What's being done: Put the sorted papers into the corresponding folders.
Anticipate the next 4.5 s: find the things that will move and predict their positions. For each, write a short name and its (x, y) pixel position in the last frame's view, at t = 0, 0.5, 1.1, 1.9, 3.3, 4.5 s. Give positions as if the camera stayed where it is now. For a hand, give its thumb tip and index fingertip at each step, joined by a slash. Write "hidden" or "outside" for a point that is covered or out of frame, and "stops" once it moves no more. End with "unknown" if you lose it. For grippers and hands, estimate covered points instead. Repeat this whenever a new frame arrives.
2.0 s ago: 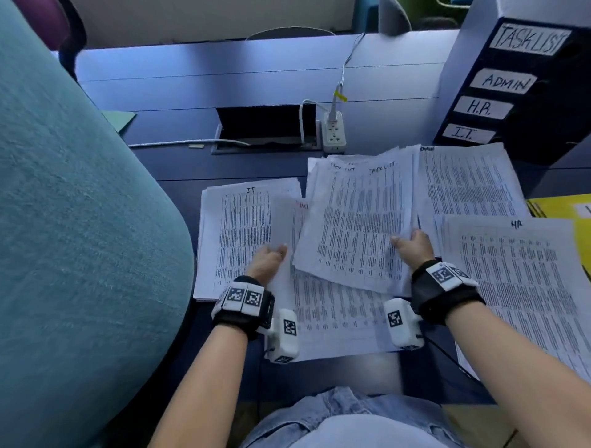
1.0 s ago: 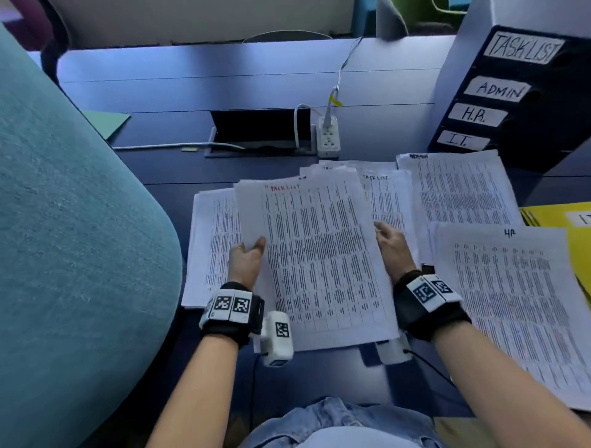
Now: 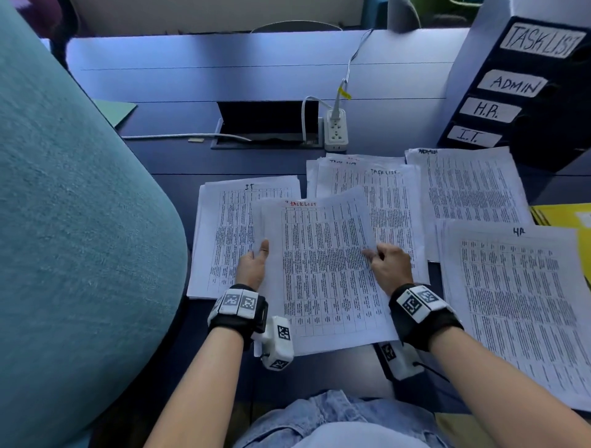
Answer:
stack of mixed printed papers: (323, 272) (326, 270) (324, 269) (310, 265) (271, 151) (326, 276)
sheets with red Tasklist heading: (323, 272) (335, 254) (325, 265) (337, 284) (402, 220) (377, 199)
printed sheets marked IT: hidden hidden hidden hidden (271, 151) (326, 276)
left hand: (273, 233)/(274, 258) (267, 240)/(266, 228) (273, 245)/(268, 247) (262, 252)/(266, 246) (215, 173)/(213, 158) (269, 246)/(277, 251)
right hand: (366, 249)/(368, 262) (384, 248)/(372, 245) (374, 235)/(377, 217) (391, 247)/(393, 244) (434, 207)/(424, 210) (383, 236)/(386, 254)

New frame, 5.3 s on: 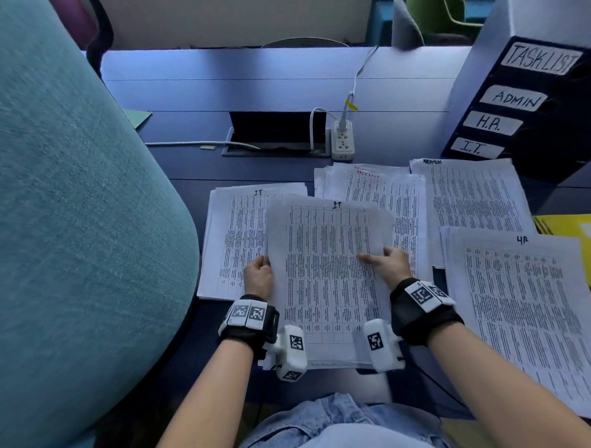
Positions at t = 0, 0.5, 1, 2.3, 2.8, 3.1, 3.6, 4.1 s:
stack of mixed printed papers: (329, 282) (327, 283) (317, 274) (287, 285) (282, 289) (282, 287) (315, 269) (337, 283)
printed sheets marked IT: (329, 282) (334, 287) (330, 274) (272, 180) (250, 243) stops
hole-punched sheets marked IT: hidden hidden hidden (287, 285) (282, 289) (282, 287) (315, 269) (337, 283)
left hand: (272, 262)/(282, 263) (267, 255)/(276, 264) (273, 248)/(273, 246) (226, 264)/(221, 263) (222, 277)/(225, 279) (223, 274)/(230, 280) (269, 239)/(268, 245) (288, 257)/(293, 257)
right hand: (347, 250)/(367, 253) (364, 262)/(366, 256) (368, 268)/(368, 259) (318, 221)/(309, 228) (319, 196)/(306, 208) (322, 228)/(317, 218) (360, 233)/(369, 234) (379, 260)/(383, 261)

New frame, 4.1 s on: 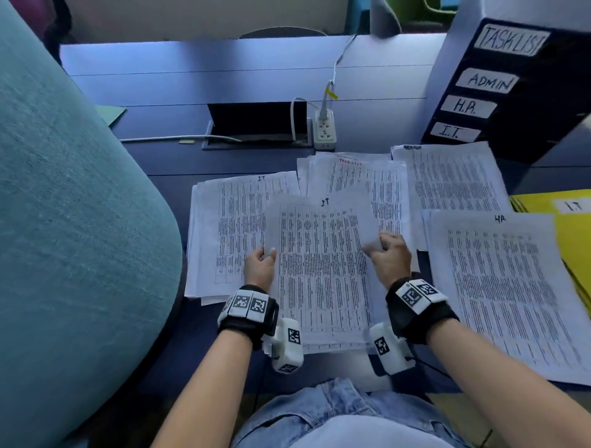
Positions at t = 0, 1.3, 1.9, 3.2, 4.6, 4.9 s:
stack of mixed printed papers: (323, 271) (324, 281) (323, 288) (323, 293) (274, 282) (274, 284)
hole-punched sheets marked IT: (323, 271) (330, 283) (335, 287) (329, 296) (373, 138) (319, 156)
printed sheet marked Admin: hidden hidden hidden (327, 217) (274, 282) (274, 284)
left hand: (273, 247)/(279, 248) (275, 246)/(262, 222) (278, 233)/(283, 208) (283, 219)/(273, 214) (225, 258)/(229, 260) (226, 259)/(225, 260)
right hand: (364, 246)/(368, 246) (375, 281)/(376, 276) (373, 284)/(372, 277) (363, 272)/(369, 269) (414, 179)/(427, 162) (358, 181)/(361, 177)

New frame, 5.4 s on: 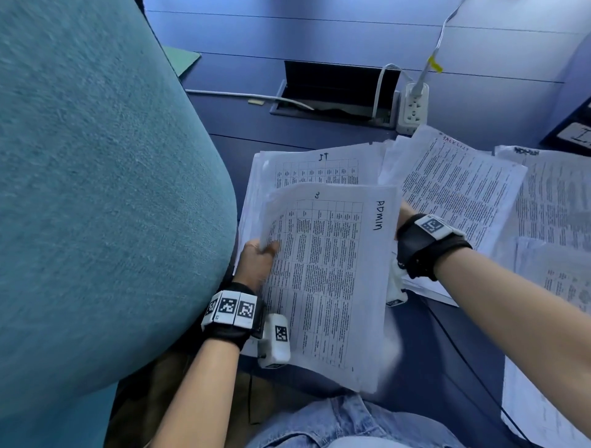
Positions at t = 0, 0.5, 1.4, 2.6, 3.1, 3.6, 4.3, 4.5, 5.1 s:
stack of mixed printed papers: (323, 280) (326, 283) (356, 268) (390, 292) (384, 293) (380, 299) (381, 303) (388, 304) (388, 304)
hole-punched sheets marked IT: (323, 169) (321, 172) (289, 214) stops
printed sheet marked Admin: (323, 280) (325, 283) (362, 274) (398, 305) (389, 299) (379, 308) (393, 320) (396, 322) (578, 217)
left hand: (279, 242)/(276, 241) (283, 240)/(287, 242) (321, 229)/(310, 231) (373, 239)/(357, 234) (344, 231)/(346, 235) (335, 239)/(341, 231) (342, 215)/(349, 233) (349, 237)/(347, 248) (464, 201)/(461, 207)
right hand: (365, 199)/(377, 206) (364, 205)/(377, 211) (422, 239)/(428, 250) (443, 281)/(451, 283) (460, 268)/(458, 272) (435, 281)/(467, 238) (436, 285)/(444, 294) (442, 285)/(443, 279) outside

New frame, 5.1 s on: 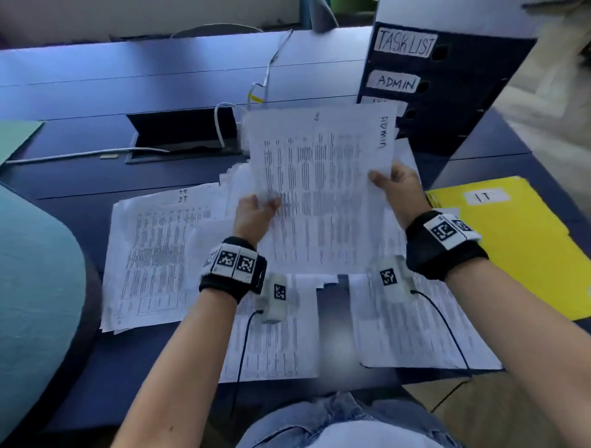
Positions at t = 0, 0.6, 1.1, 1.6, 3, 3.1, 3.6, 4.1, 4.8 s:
printed sheet marked Admin: (321, 189) (337, 129) (378, 174) (381, 177) (377, 187) stops
bundle of table sheets marked IT: (268, 333) (268, 333) (268, 333) (268, 333) (247, 318) (248, 321) (245, 324) (255, 324) (263, 341)
left hand: (276, 198)/(279, 203) (293, 148)/(300, 145) (338, 185)/(339, 186) (347, 189)/(345, 184) (214, 244)/(195, 220) (226, 242)/(211, 216) (221, 247)/(221, 227) (223, 246)/(218, 225) (200, 246)/(206, 228)
right hand: (368, 171)/(369, 168) (374, 237)/(384, 228) (387, 230)/(389, 227) (385, 228)/(372, 215) (280, 265)/(284, 251) (286, 267)/(286, 259) (294, 271)/(293, 268) (275, 267)/(286, 265) (286, 267)/(292, 254)

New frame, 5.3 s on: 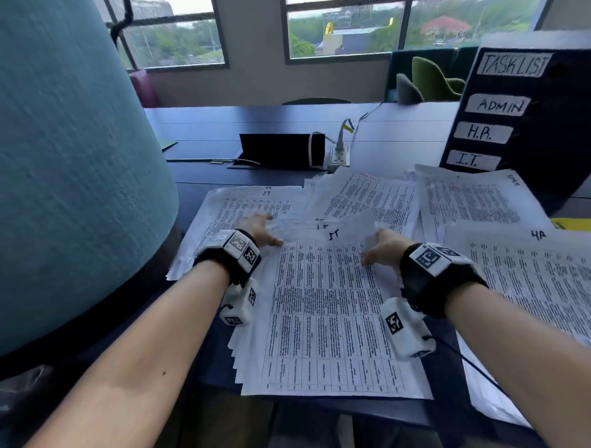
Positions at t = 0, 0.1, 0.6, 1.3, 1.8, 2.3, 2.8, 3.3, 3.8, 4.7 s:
bundle of table sheets marked IT: (331, 309) (331, 308) (332, 309) (334, 328) (338, 326) (319, 238) (284, 119) (272, 146) (257, 124) (256, 202)
left hand: (284, 244)/(272, 221) (287, 247)/(276, 224) (284, 239)/(279, 225) (296, 230)/(298, 218) (302, 241)/(299, 217) (256, 123)/(287, 153) (262, 127)/(243, 124) (238, 175)/(234, 179) (212, 142)/(215, 143) (213, 216)/(207, 221)
right hand: (357, 264)/(362, 250) (358, 262)/(365, 245) (367, 236)/(369, 229) (316, 258)/(314, 263) (334, 254)/(329, 260) (348, 161)/(338, 140) (332, 132)/(352, 116) (325, 171)/(332, 172) (297, 241)/(309, 216) (316, 222)/(308, 217)

